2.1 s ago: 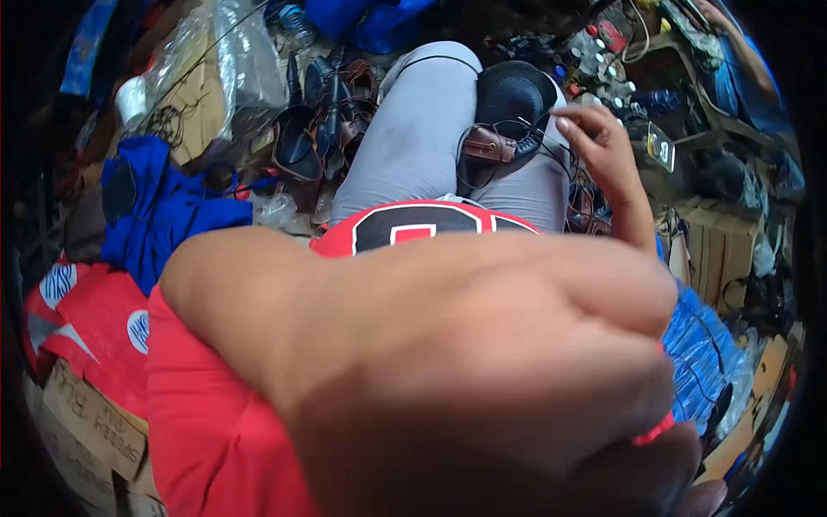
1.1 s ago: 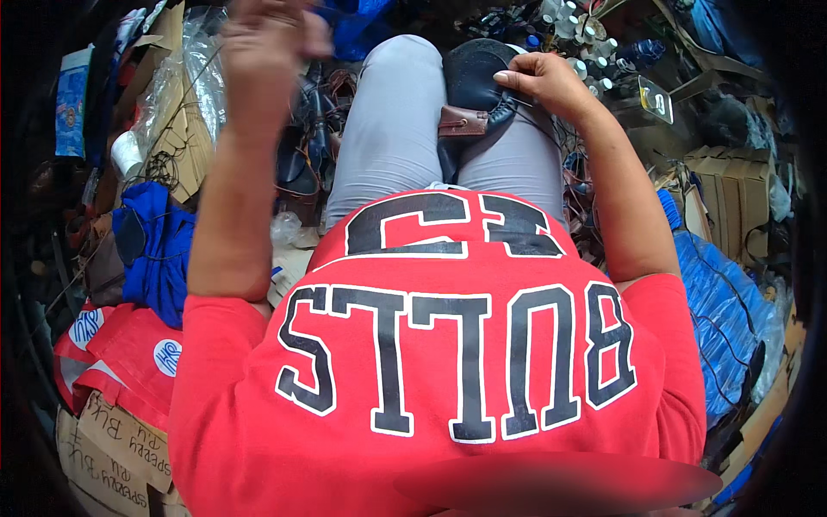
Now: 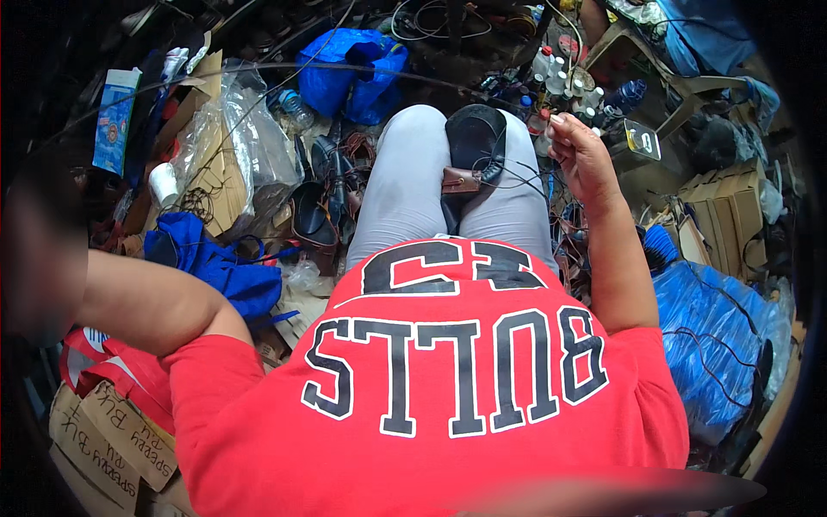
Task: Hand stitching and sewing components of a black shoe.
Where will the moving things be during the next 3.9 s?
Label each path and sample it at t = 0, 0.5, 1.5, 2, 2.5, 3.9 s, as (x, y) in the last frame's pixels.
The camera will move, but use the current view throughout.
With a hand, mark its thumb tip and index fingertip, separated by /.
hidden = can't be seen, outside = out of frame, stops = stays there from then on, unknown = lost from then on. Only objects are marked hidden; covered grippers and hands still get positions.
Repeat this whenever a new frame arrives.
black stitching thread with needles: (375, 70) (477, 158) (492, 158) stops
right hand: (557, 117)/(553, 125) (520, 83)/(510, 73) (517, 162)/(503, 155) (520, 165)/(503, 155) (521, 164)/(501, 154) (513, 167)/(502, 155)

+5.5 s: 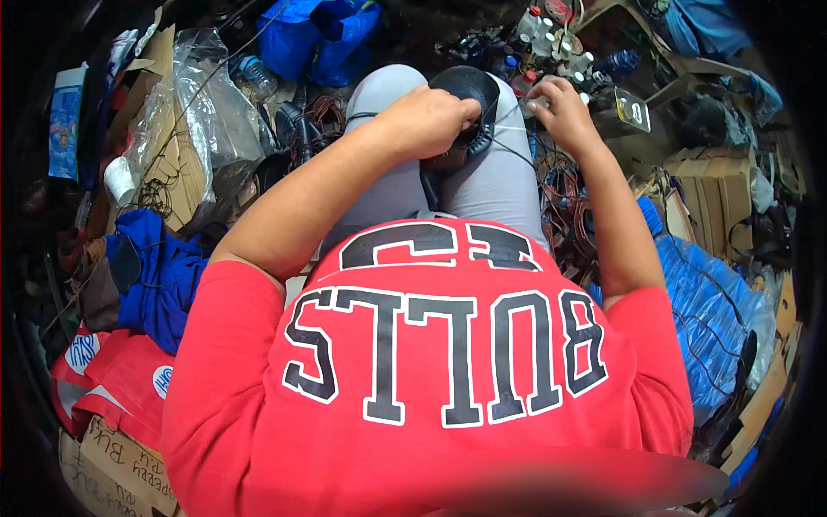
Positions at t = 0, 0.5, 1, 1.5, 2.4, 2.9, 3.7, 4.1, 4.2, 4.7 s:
black leather shoe with brown flap: (470, 116) (470, 116) (470, 116) (470, 116) (470, 116) (461, 126) (462, 131) (466, 122) (461, 117) (461, 117)
black stitching thread with needles: (501, 128) (467, 123) (504, 134) (467, 122) (470, 121) (498, 127) (488, 123) stops
left hand: (460, 124)/(461, 121) (393, 114)/(401, 112) (435, 103)/(453, 135) (62, 150)/(54, 150) (353, 89)/(354, 59) (475, 122)/(475, 106) (459, 130)/(479, 123) (462, 97)/(465, 73) (432, 119)/(433, 96) (373, 27)/(380, 58)
right hand: (534, 103)/(536, 95) (528, 133)/(530, 131) (580, 83)/(560, 101) (713, 235)/(716, 231) (574, 141)/(567, 125) (513, 126)/(505, 120) (511, 130)/(491, 127) (493, 130)/(492, 129) (509, 116)/(505, 118) (567, 87)/(557, 107)

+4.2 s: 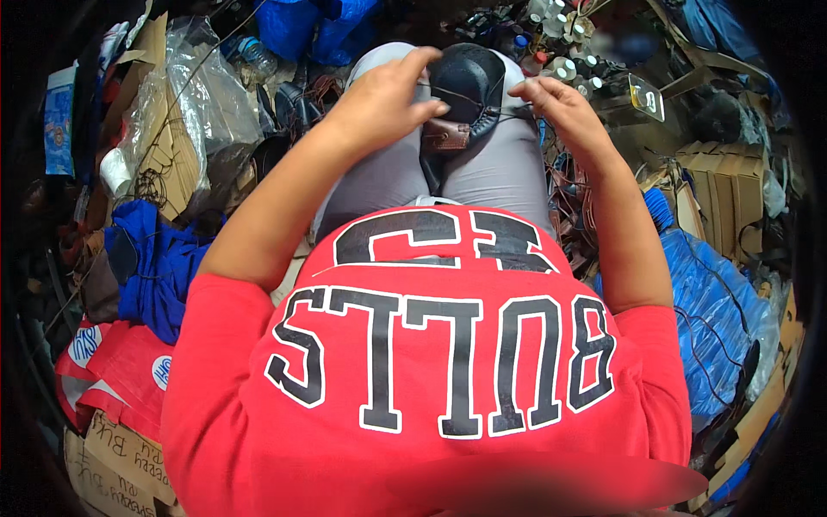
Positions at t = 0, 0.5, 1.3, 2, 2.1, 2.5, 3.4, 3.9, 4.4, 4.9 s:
black leather shoe with brown flap: (464, 98) (464, 98) (467, 120) (468, 107) (467, 105) stops
black stitching thread with needles: (483, 106) (485, 105) (503, 101) (518, 128) (518, 126) (515, 125) (483, 100) stops
left hand: (432, 100)/(433, 75) (365, 3)/(373, 36) (497, 88)/(488, 60) (493, 96)/(492, 85) (492, 94)/(494, 84) (484, 92)/(502, 88) (452, 60)/(473, 50) (444, 98)/(450, 96) (438, 105)/(452, 99) (448, 95)/(460, 92)
right hand: (516, 99)/(512, 100) (579, 70)/(568, 90) (502, 117)/(509, 112) (536, 137)/(520, 118) (532, 131)/(516, 113) (532, 130)/(517, 115) (515, 121)/(505, 105) (512, 134)/(498, 112) (510, 137)/(497, 115) (530, 122)/(504, 106)

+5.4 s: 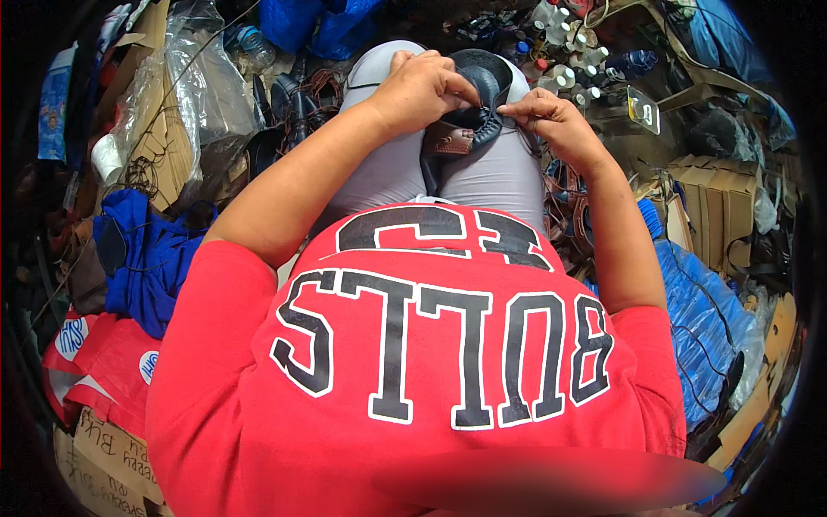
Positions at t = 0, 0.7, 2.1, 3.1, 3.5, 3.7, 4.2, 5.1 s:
black stitching thread with needles: (488, 110) (491, 110) (485, 108) (481, 108) (485, 112) (476, 106) (513, 116) (501, 111)
left hand: (461, 102)/(473, 100) (478, 114)/(477, 106) (423, 100)/(424, 98) (75, 112)/(68, 111) (416, 116)/(421, 95) (329, 91)/(323, 101) (482, 100)/(496, 72) (469, 119)/(491, 106)
right hand: (531, 128)/(499, 108) (498, 116)/(498, 109) (529, 116)/(524, 114) (715, 236)/(718, 229) (525, 136)/(526, 134) (579, 140)/(585, 156) (531, 113)/(522, 99) (525, 126)/(513, 120)

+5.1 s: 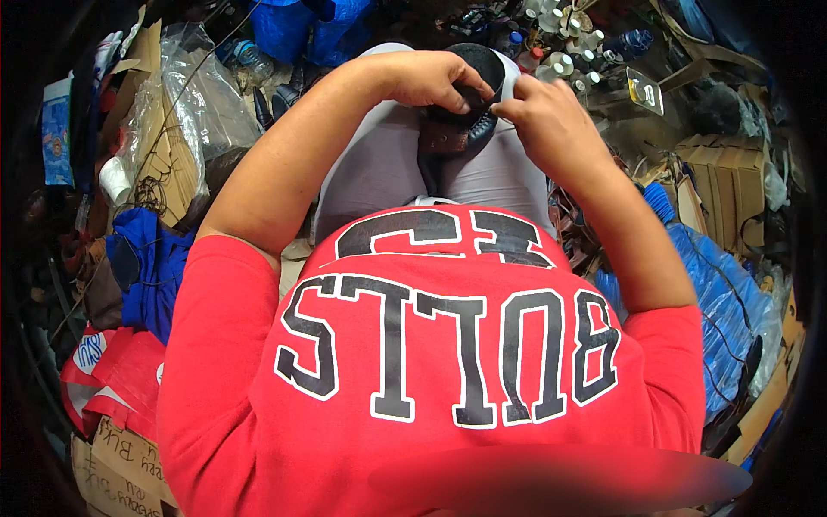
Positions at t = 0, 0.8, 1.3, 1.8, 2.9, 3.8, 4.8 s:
black stitching thread with needles: (494, 103) (474, 101) (473, 100) (501, 112) (518, 124) (497, 113) (470, 100)
left hand: (463, 114)/(485, 100) (361, 66)/(359, 65) (320, 28)/(321, 57) (466, 148)/(461, 117) (495, 98)/(491, 74) (477, 92)/(492, 88) (428, 82)/(454, 69)
right hand: (519, 116)/(507, 112) (536, 86)/(532, 88) (590, 97)/(583, 121) (491, 81)/(492, 57) (543, 144)/(552, 156) (515, 121)/(502, 106) (507, 124)/(496, 109)

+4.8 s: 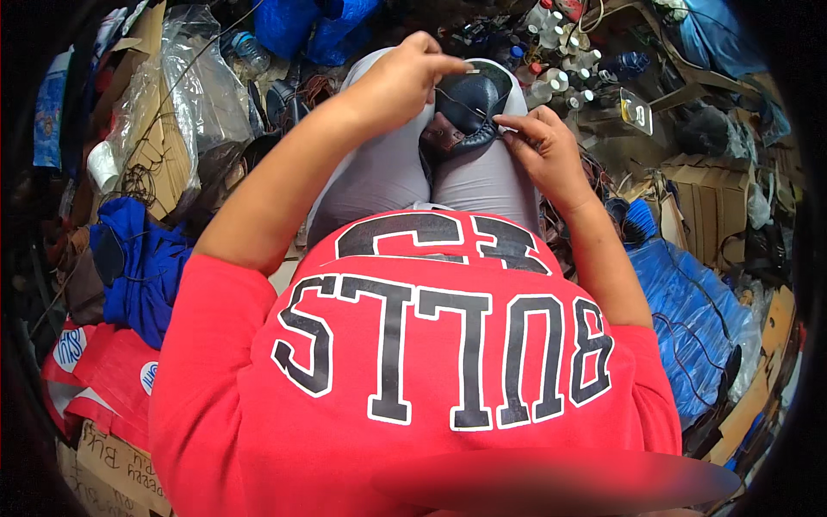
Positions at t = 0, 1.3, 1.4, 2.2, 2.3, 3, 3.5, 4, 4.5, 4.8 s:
black stitching thread with needles: (476, 112) (490, 118) (490, 118) (497, 120) (499, 124) (488, 117) (394, 84) (501, 128) (492, 122) (482, 115)
left hand: (437, 91)/(464, 80) (458, 113)/(473, 111) (456, 114)/(471, 110) (455, 112)/(457, 105) (460, 112)/(463, 106) (436, 107)/(437, 103) (500, 147)/(490, 168) (54, 130)/(48, 132) (399, 104)/(387, 106) (274, 83)/(276, 81)
right hand: (510, 138)/(501, 123) (511, 136)/(493, 119) (510, 136)/(494, 119) (517, 136)/(520, 131) (520, 145)/(525, 141) (524, 127)/(517, 120) (517, 79)/(496, 93) (705, 248)/(710, 244) (541, 151)/(549, 157) (604, 163)/(598, 162)

